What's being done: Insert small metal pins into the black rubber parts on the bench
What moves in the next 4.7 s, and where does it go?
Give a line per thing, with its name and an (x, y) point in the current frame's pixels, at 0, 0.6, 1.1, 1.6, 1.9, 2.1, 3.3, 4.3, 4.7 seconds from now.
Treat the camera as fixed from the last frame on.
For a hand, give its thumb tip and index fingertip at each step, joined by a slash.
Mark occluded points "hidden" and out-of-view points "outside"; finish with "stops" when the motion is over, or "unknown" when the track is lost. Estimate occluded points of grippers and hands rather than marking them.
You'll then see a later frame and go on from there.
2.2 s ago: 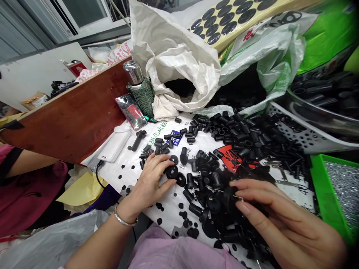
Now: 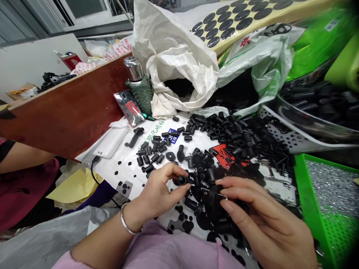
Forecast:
black rubber disc: (214, 197) (215, 205) (205, 206) (212, 200) (217, 200) (218, 198) (218, 197) hidden hidden
small metal pin: (223, 197) (225, 206) (213, 209) (220, 198) (227, 198) (226, 196) (225, 199) hidden hidden
short black tube: (181, 180) (195, 192) (198, 197) (202, 195) (207, 198) (207, 196) (208, 195) hidden hidden
left hand: (187, 184)/(184, 177) (192, 190)/(197, 186) (192, 194)/(204, 192) (203, 200)/(211, 190) (209, 203)/(216, 197) (208, 200)/(217, 195) (209, 199)/(216, 197) (210, 153)/(212, 146) (197, 155)/(198, 149)
right hand: (226, 203)/(224, 198) (231, 215)/(226, 206) (221, 213)/(210, 208) (224, 204)/(219, 196) (230, 206)/(223, 200) (231, 207)/(226, 185) (219, 213)/(216, 178) (315, 204)/(300, 184) (289, 178)/(286, 184)

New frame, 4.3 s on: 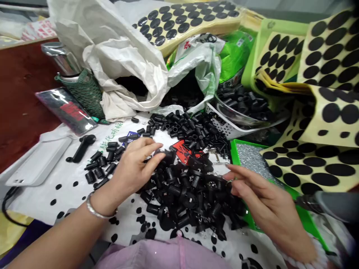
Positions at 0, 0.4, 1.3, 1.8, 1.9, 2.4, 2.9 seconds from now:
small metal pin: hidden hidden hidden hidden hidden (188, 181) (172, 189)
black rubber disc: hidden hidden hidden hidden hidden (161, 170) (167, 185)
left hand: (162, 155)/(165, 147) (152, 158)/(154, 151) (146, 139)/(144, 135) (141, 161)/(148, 156) (142, 160)/(145, 157) (160, 170)/(164, 162) (166, 185)/(173, 172)
right hand: (237, 181)/(229, 167) (226, 161)/(225, 166) unknown

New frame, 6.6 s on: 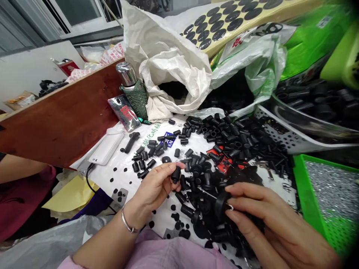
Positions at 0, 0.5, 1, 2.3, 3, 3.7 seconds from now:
small metal pin: (229, 206) (205, 206) (219, 224) hidden hidden hidden
black rubber disc: (222, 205) (211, 217) (212, 219) (240, 262) (224, 266) (164, 214)
short black tube: (176, 175) (193, 194) (201, 211) (224, 255) (212, 264) (158, 215)
left hand: (178, 165)/(184, 166) (197, 184)/(198, 192) (204, 198)/(198, 204) (225, 236)/(212, 238) (210, 253)/(201, 248) (158, 200)/(159, 208)
right hand: (238, 216)/(231, 208) (235, 234)/(217, 227) (234, 226)/(221, 224) outside/(240, 247) outside/(219, 247) (178, 223)/(154, 208)

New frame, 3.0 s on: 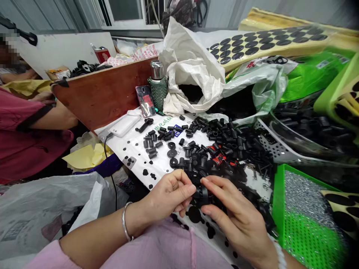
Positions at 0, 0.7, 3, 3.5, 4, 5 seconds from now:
black rubber disc: (204, 195) (168, 168) hidden hidden (176, 163) hidden
short black tube: (196, 194) (163, 169) hidden hidden (169, 164) hidden
left hand: (197, 185)/(190, 189) (165, 159)/(163, 167) unknown
right hand: (206, 205)/(203, 181) (176, 177)/(163, 159) unknown

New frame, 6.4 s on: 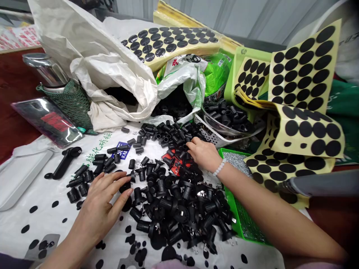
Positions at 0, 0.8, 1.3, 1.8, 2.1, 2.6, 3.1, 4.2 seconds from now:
small metal pin: hidden hidden hidden hidden (158, 185) (137, 197) (157, 189) (163, 189)
left hand: (130, 192)/(131, 179) (139, 193)/(141, 179) (128, 195)/(130, 184) (127, 210)/(133, 198) (138, 204)/(143, 190) (128, 198)/(132, 198) (97, 192)/(100, 183) (97, 188)/(94, 182)
right hand: (188, 152)/(188, 146) (189, 156)/(187, 153) (196, 161)/(200, 161) (195, 147)/(196, 149) (163, 183)/(162, 185) (149, 199)/(146, 193) (165, 196)/(165, 187) (174, 194)/(169, 187)

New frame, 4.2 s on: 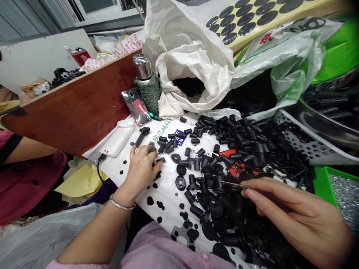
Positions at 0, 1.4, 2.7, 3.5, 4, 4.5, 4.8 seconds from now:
small metal pin: (233, 185) (205, 193) (206, 195) (213, 199) (218, 202) (218, 209) (213, 213)
black rubber disc: (181, 182) (192, 185) (201, 196) (209, 200) (214, 203) (212, 210) (206, 213)
short black tube: hidden hidden hidden (154, 176) (182, 197) (190, 197) (195, 206)
left hand: (162, 161)/(160, 156) (186, 188)/(196, 175) (201, 210)/(204, 187) (155, 182)/(152, 172) (178, 201)/(179, 190) (183, 200)/(192, 190) (186, 205)/(197, 197)
right hand: (249, 196)/(242, 187) (222, 206)/(212, 199) (209, 199)/(208, 206) unknown

